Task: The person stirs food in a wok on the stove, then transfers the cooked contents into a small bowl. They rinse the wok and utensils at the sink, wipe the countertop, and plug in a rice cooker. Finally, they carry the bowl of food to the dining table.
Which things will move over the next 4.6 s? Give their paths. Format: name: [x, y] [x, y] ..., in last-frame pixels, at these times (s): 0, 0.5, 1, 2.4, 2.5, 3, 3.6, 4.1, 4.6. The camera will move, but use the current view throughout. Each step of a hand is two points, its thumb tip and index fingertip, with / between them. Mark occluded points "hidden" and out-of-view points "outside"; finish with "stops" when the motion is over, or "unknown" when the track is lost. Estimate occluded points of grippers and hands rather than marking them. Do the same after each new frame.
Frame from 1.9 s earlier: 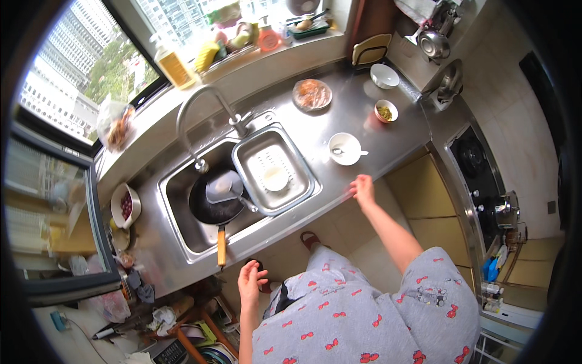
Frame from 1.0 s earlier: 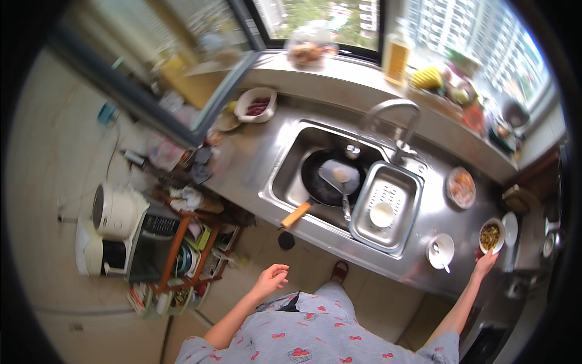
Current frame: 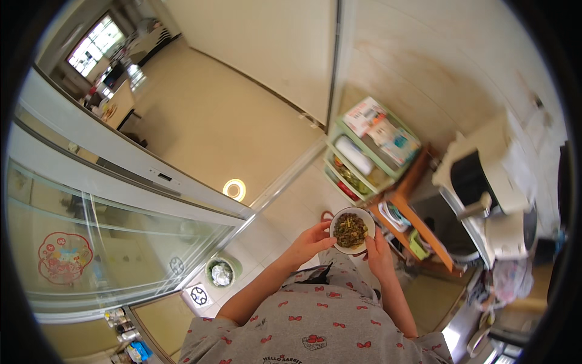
small bowl of chopped greens: [351, 230] [248, 105] [197, 61] [126, 90] [122, 95] [113, 120] [110, 121] hidden hidden
left hand: [334, 239]/[336, 225] [247, 129]/[248, 129] [199, 73]/[200, 77] [109, 106]/[113, 107] [109, 108]/[112, 109] [109, 104]/[113, 106] [132, 94]/[133, 99] [158, 86]/[156, 96] [196, 87]/[195, 101]
right hand: [369, 236]/[366, 227] [269, 110]/[267, 112] [215, 62]/[214, 68] [130, 87]/[131, 90] [126, 91]/[127, 94] [114, 116]/[115, 118] [126, 109]/[125, 109] [143, 131]/[142, 132] [202, 177]/[201, 177]

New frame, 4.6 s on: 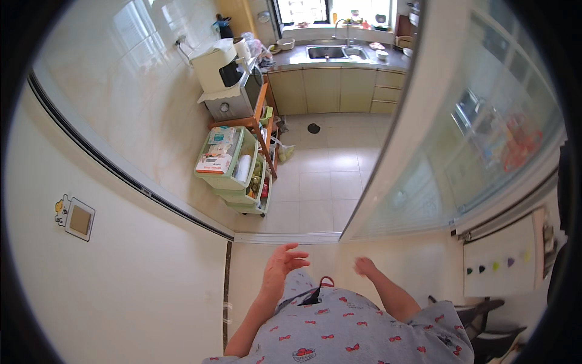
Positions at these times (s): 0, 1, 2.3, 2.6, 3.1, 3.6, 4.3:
empty white bowl: [382, 55] [382, 55] [382, 55] [380, 56] [357, 41] [313, 38] [276, 44]
metal spoon: hidden hidden [387, 68] [386, 69] [356, 59] [316, 50] [283, 45]
left hand: [282, 251]/[297, 247] [304, 87]/[311, 93] [334, 43]/[338, 46] [346, 43]/[350, 47] [341, 41]/[344, 44] [315, 51]/[310, 56] [273, 55]/[264, 62]
right hand: [355, 266]/[356, 269] [370, 223]/[371, 226] [388, 68]/[389, 74] [388, 67]/[389, 71] [364, 50]/[363, 55] [317, 48]/[315, 50] [284, 40]/[284, 43]

